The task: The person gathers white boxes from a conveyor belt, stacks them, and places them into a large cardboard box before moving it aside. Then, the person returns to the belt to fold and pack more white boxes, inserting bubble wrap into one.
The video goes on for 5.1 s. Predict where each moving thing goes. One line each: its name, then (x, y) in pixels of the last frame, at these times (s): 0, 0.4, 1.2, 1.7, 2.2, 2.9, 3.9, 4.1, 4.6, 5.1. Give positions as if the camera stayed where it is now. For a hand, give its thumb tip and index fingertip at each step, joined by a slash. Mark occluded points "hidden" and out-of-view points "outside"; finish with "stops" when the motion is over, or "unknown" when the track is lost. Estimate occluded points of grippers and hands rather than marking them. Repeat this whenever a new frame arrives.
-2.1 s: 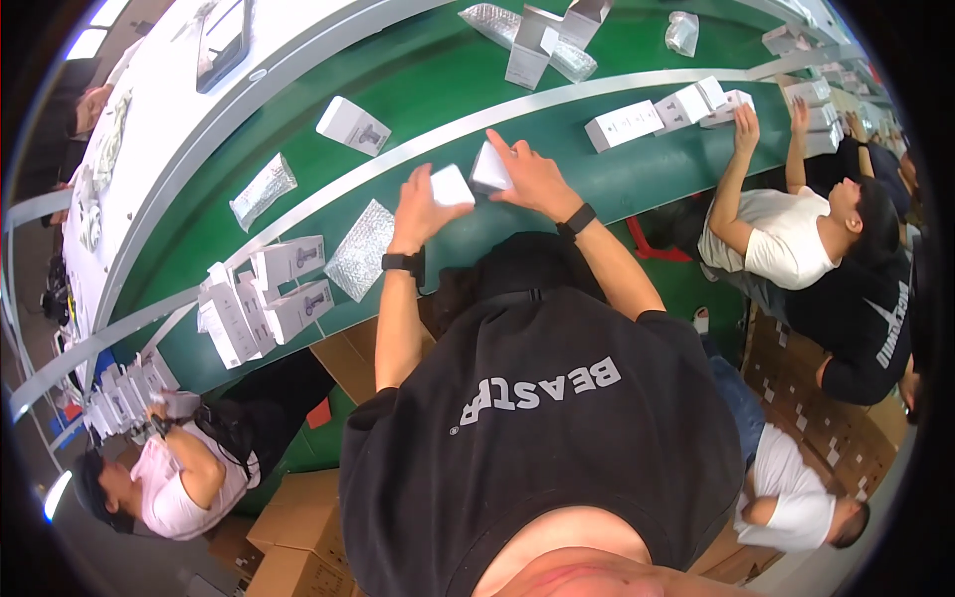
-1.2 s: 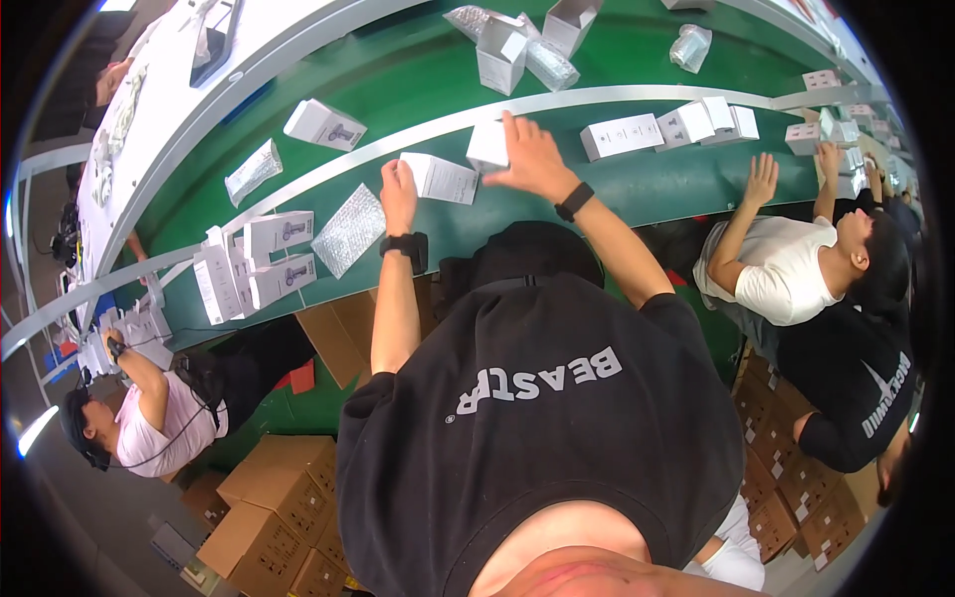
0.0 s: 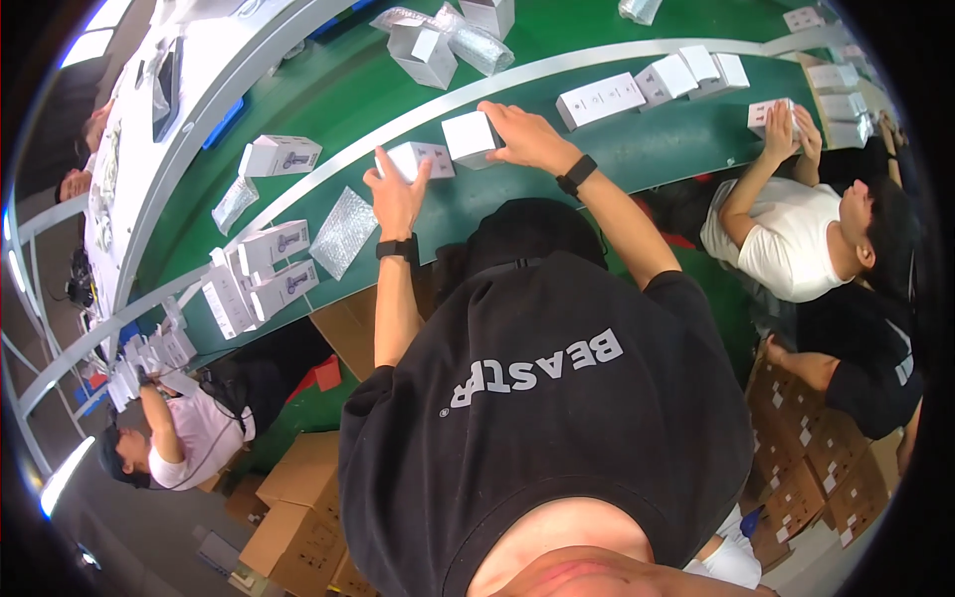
small white box: (418, 161) (419, 153) (435, 162) (429, 154) (426, 153) (437, 138) (480, 143) (472, 146) (494, 136) (465, 130)
small white box: (472, 139) (458, 137) (466, 128) (453, 134) (453, 134) (453, 134) (492, 135) (485, 140) (500, 128) (477, 118)
small white box: (600, 100) (600, 100) (600, 100) (592, 98) (497, 122) (505, 122) (538, 118) (532, 119) (546, 119) (520, 116)
pair of white boxes: (676, 75) (676, 75) (676, 75) (676, 75) (676, 75) (671, 82) (595, 116) (591, 115) (602, 112) (577, 122)
left hand: (431, 167)/(377, 154) (427, 155)/(381, 149) (407, 148)/(392, 153) (413, 144)/(401, 139) (411, 141)/(395, 130) (463, 166)/(438, 109) (492, 165)/(471, 117) (488, 166)/(466, 117) (500, 154)/(482, 102) (473, 146)/(458, 93)
right hand: (492, 155)/(484, 111) (485, 153)/(478, 109) (491, 141)/(474, 92) (575, 103)/(561, 70) (510, 147)/(503, 94) (693, 74)/(673, 41) (624, 131)/(609, 97) (613, 134)/(595, 90) (611, 120)/(603, 82) (586, 118)/(575, 95)

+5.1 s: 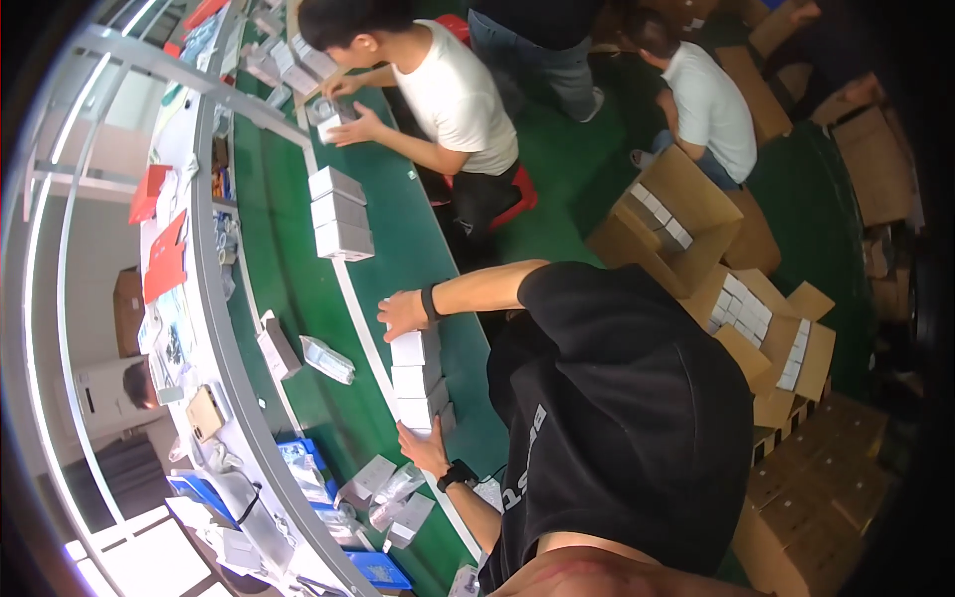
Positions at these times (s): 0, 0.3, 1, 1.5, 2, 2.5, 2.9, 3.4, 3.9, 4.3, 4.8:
small white box: (422, 428) (425, 440) (670, 255) (731, 165) (693, 179) (665, 191) (664, 211) stops
small white box: (418, 412) (415, 411) (655, 253) (716, 184) (691, 190) (670, 199) (679, 220) stops
small white box: (413, 382) (410, 376) (610, 252) (688, 222) (665, 226) (644, 239) (651, 232) stops
pair of white boxes: (412, 342) (417, 342) (662, 250) (715, 235) (687, 239) (666, 249) stops
row of white boxes: (340, 213) (340, 213) (340, 213) (340, 213) (340, 213) (340, 213) (340, 213) (340, 213) (340, 213) (353, 247) (352, 269)
left hand: (439, 419)/(396, 425) (427, 419)/(387, 412) (560, 279)/(567, 233) (659, 213)/(672, 191) (635, 218)/(646, 201) (620, 221)/(633, 210) (637, 225)/(634, 221) (585, 303)/(580, 293) (505, 421)/(493, 423) (439, 341)/(407, 347) (388, 293)/(347, 312)
right hand: (410, 329)/(390, 341) (428, 329)/(395, 334) (651, 269)/(656, 236) (703, 261)/(713, 235) (681, 258)/(689, 237) (663, 266)/(674, 247) (659, 266)/(667, 257) (683, 294)/(682, 288) (483, 288)/(458, 281) (329, 219)/(322, 218) (352, 213)/(326, 233)

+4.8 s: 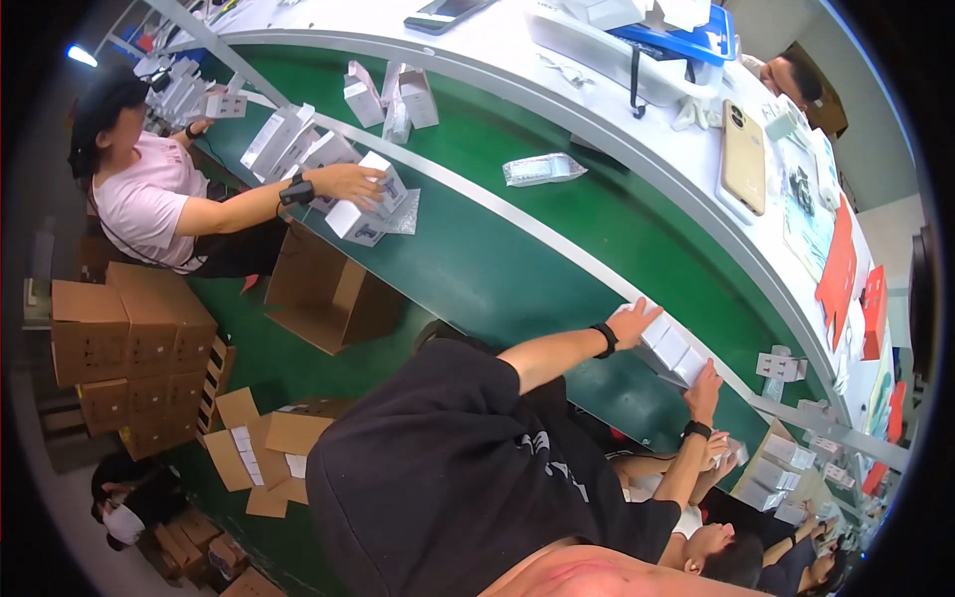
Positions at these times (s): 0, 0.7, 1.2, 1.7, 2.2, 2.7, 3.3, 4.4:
row of white boxes: (671, 346) (508, 267) (514, 271) (509, 267) (497, 269) (492, 302) (403, 531) (434, 470)
small white box: (355, 222) (355, 222) (375, 236) (441, 235) (429, 238) (446, 228) (462, 516) (473, 465)
left hand: (630, 345)/(658, 308) (449, 270)/(453, 214) (372, 232)/(379, 196) (436, 241)/(435, 206) (429, 266)/(451, 223) (437, 249)/(475, 227) (448, 510)/(456, 539) (467, 458)/(465, 472)
right hand: (693, 388)/(708, 358) (556, 317)/(564, 259) (564, 319)/(576, 268) (560, 313)/(571, 262) (537, 311)/(552, 261) (493, 344)/(527, 330) (384, 502)/(390, 527) (413, 449)/(414, 463)

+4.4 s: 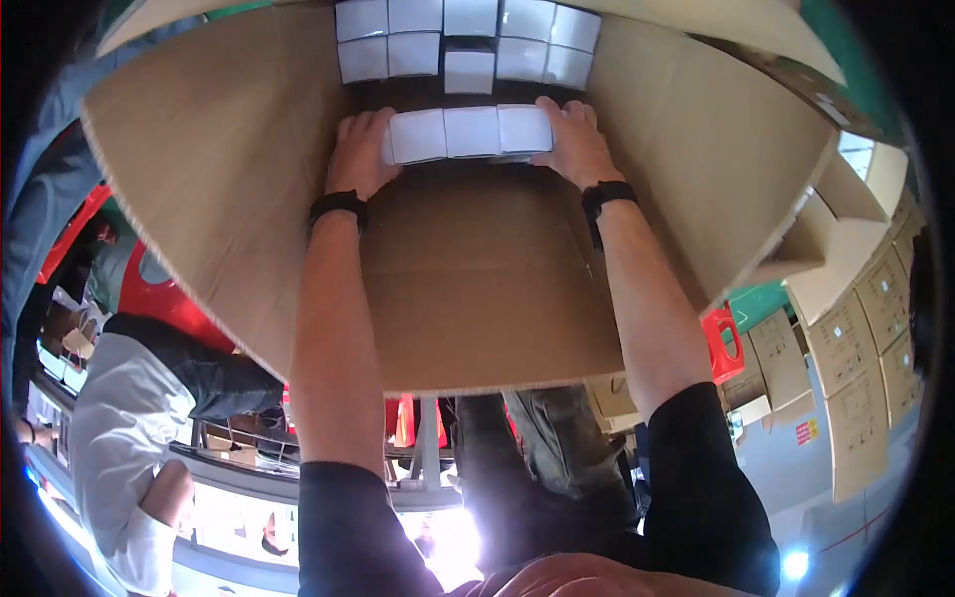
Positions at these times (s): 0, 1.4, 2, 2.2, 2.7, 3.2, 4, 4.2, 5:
row of white boxes: (480, 131) (535, 239) hidden hidden hidden hidden hidden hidden hidden
small white box with lid flap: (563, 513) (563, 513) (563, 513) (563, 513) (563, 513) (566, 508) (536, 568) (514, 569) (478, 588)
left hand: (395, 166)/(391, 111) (475, 477)/(469, 470) (430, 490)/(421, 482) (385, 506)/(375, 502) (546, 496)/(559, 496) (566, 491)/(581, 496) (527, 570)/(533, 546) (509, 561)/(517, 543) (475, 570)/(470, 565)
right hand: (542, 159)/(543, 104) (512, 288)/(496, 264) (385, 539)/(381, 539) (380, 566)/(378, 564) (386, 510)/(386, 504) (516, 532)/(517, 533) (510, 556)/(511, 555) (508, 563)/(509, 562) (446, 573)/(439, 569)

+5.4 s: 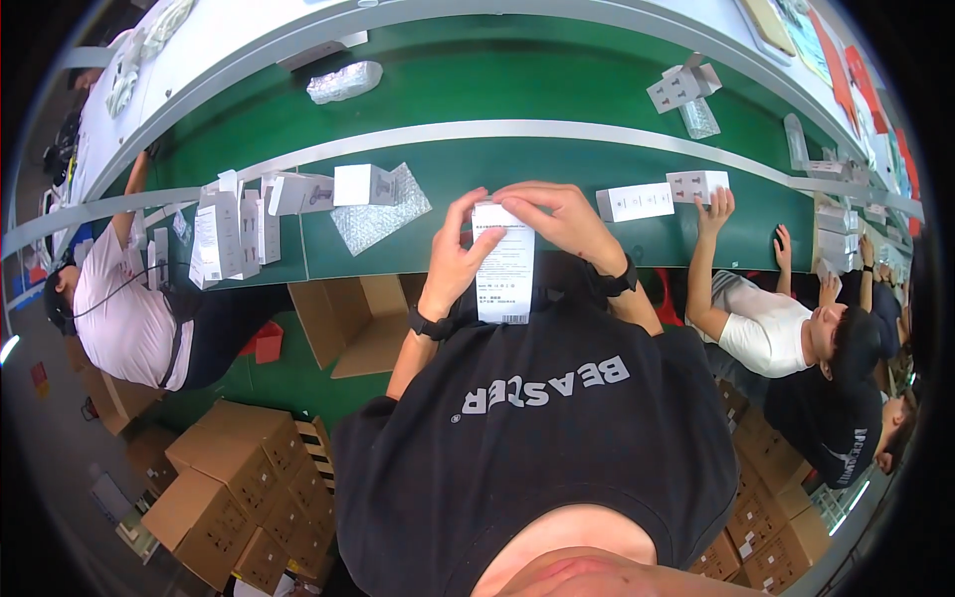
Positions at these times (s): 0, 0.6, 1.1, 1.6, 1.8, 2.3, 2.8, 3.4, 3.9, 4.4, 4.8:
small white box with lid flap: (504, 266) (505, 265) (553, 183) (563, 181) (575, 180) stops
small white box with lid flap: (301, 193) (301, 193) (301, 193) (301, 190) (301, 193) (340, 217) (507, 239) (517, 269) (526, 272) (526, 275) (508, 195)
left hand: (499, 229)/(477, 189) (503, 225)/(494, 194) (498, 197)/(493, 165) (292, 206)/(276, 208) (292, 205)/(285, 211) (357, 230)/(352, 244) (484, 226)/(441, 146) (503, 256)/(507, 206) (520, 243)/(499, 185) (521, 245)/(509, 190) (500, 207)/(493, 171)
right hand: (510, 205)/(500, 200) (514, 230)/(505, 200) (559, 206)/(559, 155) (569, 208)/(578, 151) (558, 202)/(575, 144) (391, 275)/(390, 187) (523, 256)/(563, 157) (529, 259)/(532, 204) (540, 219)/(523, 209) (537, 236)/(523, 213) (611, 221)/(628, 176)

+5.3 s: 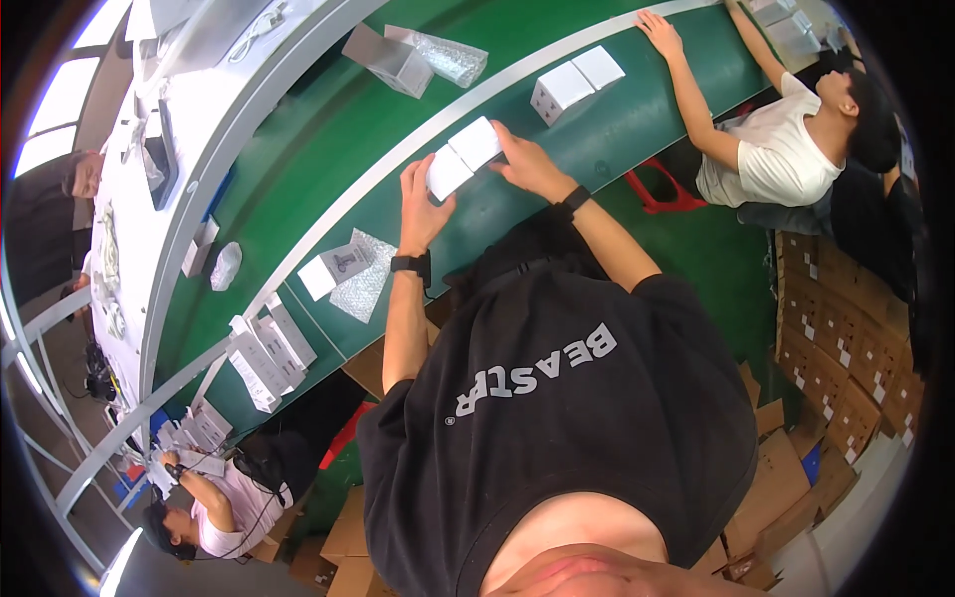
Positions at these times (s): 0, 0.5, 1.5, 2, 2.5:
small white box: (333, 270) (333, 270) (399, 202) (402, 197) (409, 204)
pair of white boxes: (576, 84) (576, 84) (551, 103) (515, 121) (511, 126)
left hand: (455, 197)/(432, 157) (357, 268)/(317, 231) (403, 205)/(367, 195) (435, 208)/(400, 162) (441, 208)/(403, 174)
right hand: (494, 170)/(493, 120) (617, 107)/(590, 47) (583, 115)/(548, 74) (549, 131)/(510, 88) (540, 140)/(508, 100)

